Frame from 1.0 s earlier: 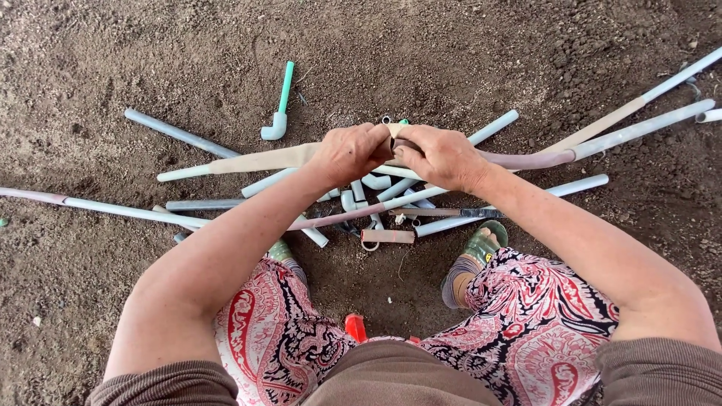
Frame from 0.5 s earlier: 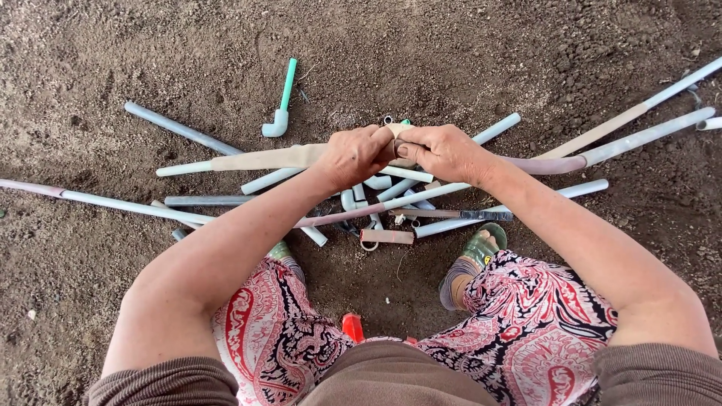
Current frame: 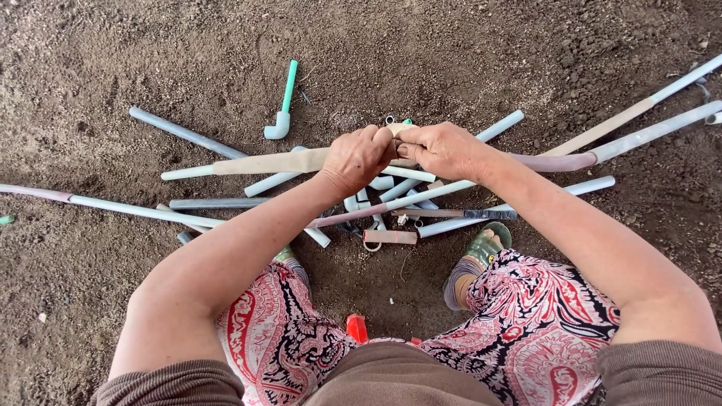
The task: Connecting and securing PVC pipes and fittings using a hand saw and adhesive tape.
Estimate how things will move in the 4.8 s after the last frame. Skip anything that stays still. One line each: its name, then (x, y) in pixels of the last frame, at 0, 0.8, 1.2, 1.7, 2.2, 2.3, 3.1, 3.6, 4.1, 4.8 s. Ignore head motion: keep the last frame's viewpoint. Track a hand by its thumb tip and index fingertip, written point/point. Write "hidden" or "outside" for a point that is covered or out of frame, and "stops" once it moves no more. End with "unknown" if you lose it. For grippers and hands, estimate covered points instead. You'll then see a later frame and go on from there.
left hand: (392, 151)/(381, 144) (395, 154)/(383, 145) (392, 154)/(382, 147) (390, 149)/(384, 142) (395, 145)/(387, 139) (394, 144)/(386, 139) (391, 139)/(384, 141) (392, 147)/(384, 150) (396, 156)/(388, 155) (384, 163)/(380, 154)
right hand: (401, 150)/(389, 142) (406, 149)/(391, 144) (407, 153)/(389, 146) (404, 148)/(395, 147) (399, 159)/(398, 137) (402, 158)/(402, 139) (403, 150)/(404, 134) (405, 155)/(403, 142) (406, 167)/(401, 151) (428, 159)/(433, 155)

